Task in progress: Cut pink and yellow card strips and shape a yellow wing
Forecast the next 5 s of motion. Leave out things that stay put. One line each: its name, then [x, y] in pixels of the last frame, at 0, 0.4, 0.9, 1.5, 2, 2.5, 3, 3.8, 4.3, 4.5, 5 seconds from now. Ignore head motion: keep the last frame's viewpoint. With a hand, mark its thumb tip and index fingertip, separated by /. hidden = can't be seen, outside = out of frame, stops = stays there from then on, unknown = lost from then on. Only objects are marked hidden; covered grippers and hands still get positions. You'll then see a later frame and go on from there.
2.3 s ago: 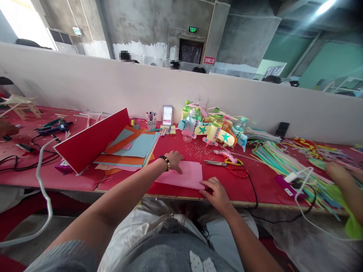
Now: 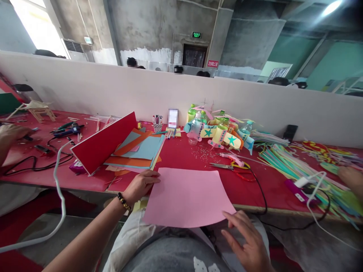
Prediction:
pink card sheet: [189, 196] [189, 196] [189, 195] [190, 184] [190, 184] stops
left hand: [155, 180]/[161, 183] [156, 182]/[163, 180] [152, 190]/[162, 185] [159, 191]/[156, 195] [160, 185]/[152, 193] [160, 186]/[154, 192] [159, 186]/[155, 191] [159, 185]/[157, 184] [164, 193]/[170, 185] [166, 195]/[169, 185] [167, 203]/[175, 189]
right hand: [226, 231]/[223, 214] [235, 227]/[223, 206] [236, 220]/[221, 204] [225, 199]/[223, 200] [221, 193]/[230, 203] [219, 192]/[228, 201] [220, 193]/[225, 201] [222, 194]/[221, 189] [223, 199]/[215, 191] [223, 200]/[215, 191] [220, 203]/[217, 191]

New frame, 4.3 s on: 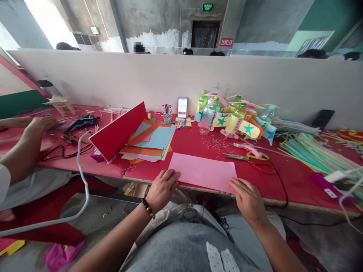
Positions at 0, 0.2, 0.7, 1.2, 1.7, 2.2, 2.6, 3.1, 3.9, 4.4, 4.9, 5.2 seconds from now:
left hand: [176, 181]/[181, 174] [177, 183]/[181, 173] [179, 190]/[187, 177] [179, 189]/[187, 176] [179, 188]/[186, 175] [180, 189]/[185, 175] [184, 195]/[189, 178] [185, 195]/[188, 178] [190, 195]/[194, 181] [186, 192]/[194, 180] [185, 192]/[194, 179] [172, 189]/[177, 176]
right hand: [236, 190]/[228, 181] [237, 190]/[229, 182] [233, 193]/[230, 182] [233, 194]/[231, 181] [234, 194]/[231, 181] [234, 195]/[232, 181] [234, 196]/[232, 183] [235, 194]/[232, 183] [193, 196]/[193, 176] [197, 197]/[200, 176] [230, 198]/[235, 181] [230, 197]/[235, 181]

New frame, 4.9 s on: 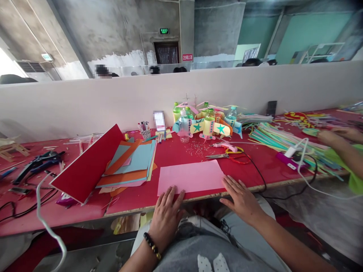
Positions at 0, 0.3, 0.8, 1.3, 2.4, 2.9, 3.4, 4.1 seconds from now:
pink card sheet: [191, 178] [191, 178] [190, 177] [188, 177] [194, 182] [193, 189] [141, 181] [178, 176]
left hand: [178, 208]/[184, 192] [164, 210]/[166, 194] [216, 206]/[216, 184] [214, 207]/[216, 187] [162, 213]/[165, 202] [160, 210]/[169, 206] [91, 191]/[87, 188] [188, 207]/[190, 201]
right hand: [221, 199]/[221, 181] [221, 197]/[221, 180] [221, 197]/[221, 180] [220, 199]/[213, 183] [224, 202]/[217, 188] [230, 193]/[223, 191] [232, 188]/[231, 187] [227, 189]/[226, 189]

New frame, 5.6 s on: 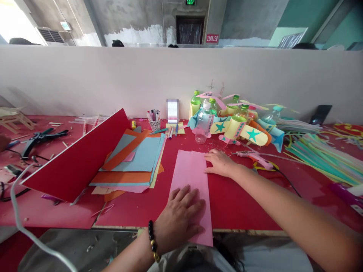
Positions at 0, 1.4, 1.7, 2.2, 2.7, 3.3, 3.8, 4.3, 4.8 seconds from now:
left hand: [204, 231]/[206, 202] [208, 173]/[206, 165] [212, 164]/[210, 164] [207, 161]/[207, 160] [206, 159]/[207, 160] [206, 160]/[207, 161] [206, 160]/[207, 161] [206, 159]/[207, 159] [210, 159]/[211, 159]
right hand: [204, 172]/[204, 165] [230, 184]/[233, 193] [236, 181]/[242, 191] [236, 178]/[241, 187] [236, 177]/[243, 187] [235, 177]/[241, 187] [237, 177]/[243, 187] stops

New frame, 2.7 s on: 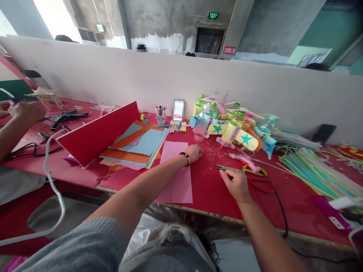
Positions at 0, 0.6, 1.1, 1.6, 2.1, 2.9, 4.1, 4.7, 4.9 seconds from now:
left hand: [200, 155]/[201, 156] [199, 155]/[201, 157] [200, 155]/[201, 157] [200, 154]/[201, 155] [204, 155]/[205, 156] stops

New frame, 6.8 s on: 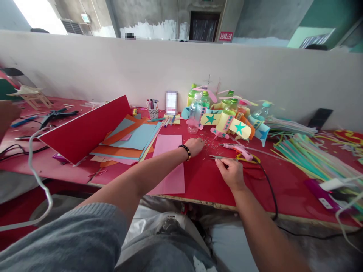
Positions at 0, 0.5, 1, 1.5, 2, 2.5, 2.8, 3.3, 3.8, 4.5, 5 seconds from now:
left hand: [199, 146]/[200, 146] [196, 143]/[196, 143] [197, 143]/[195, 141] [199, 142]/[197, 142] [193, 145]/[192, 143] [193, 144]/[192, 143] [192, 144]/[192, 146] [191, 143]/[192, 145] [188, 143]/[189, 143] [194, 140]/[195, 141] [177, 212]/[178, 214]
right hand: [217, 159]/[220, 169] [216, 159]/[222, 169] [216, 159]/[221, 168] [216, 159]/[221, 169] [216, 159]/[221, 169] [216, 159]/[220, 168] [217, 159]/[220, 168] [216, 159]/[220, 168] [217, 159]/[220, 169] [217, 159]/[221, 169] [218, 170]/[219, 180]

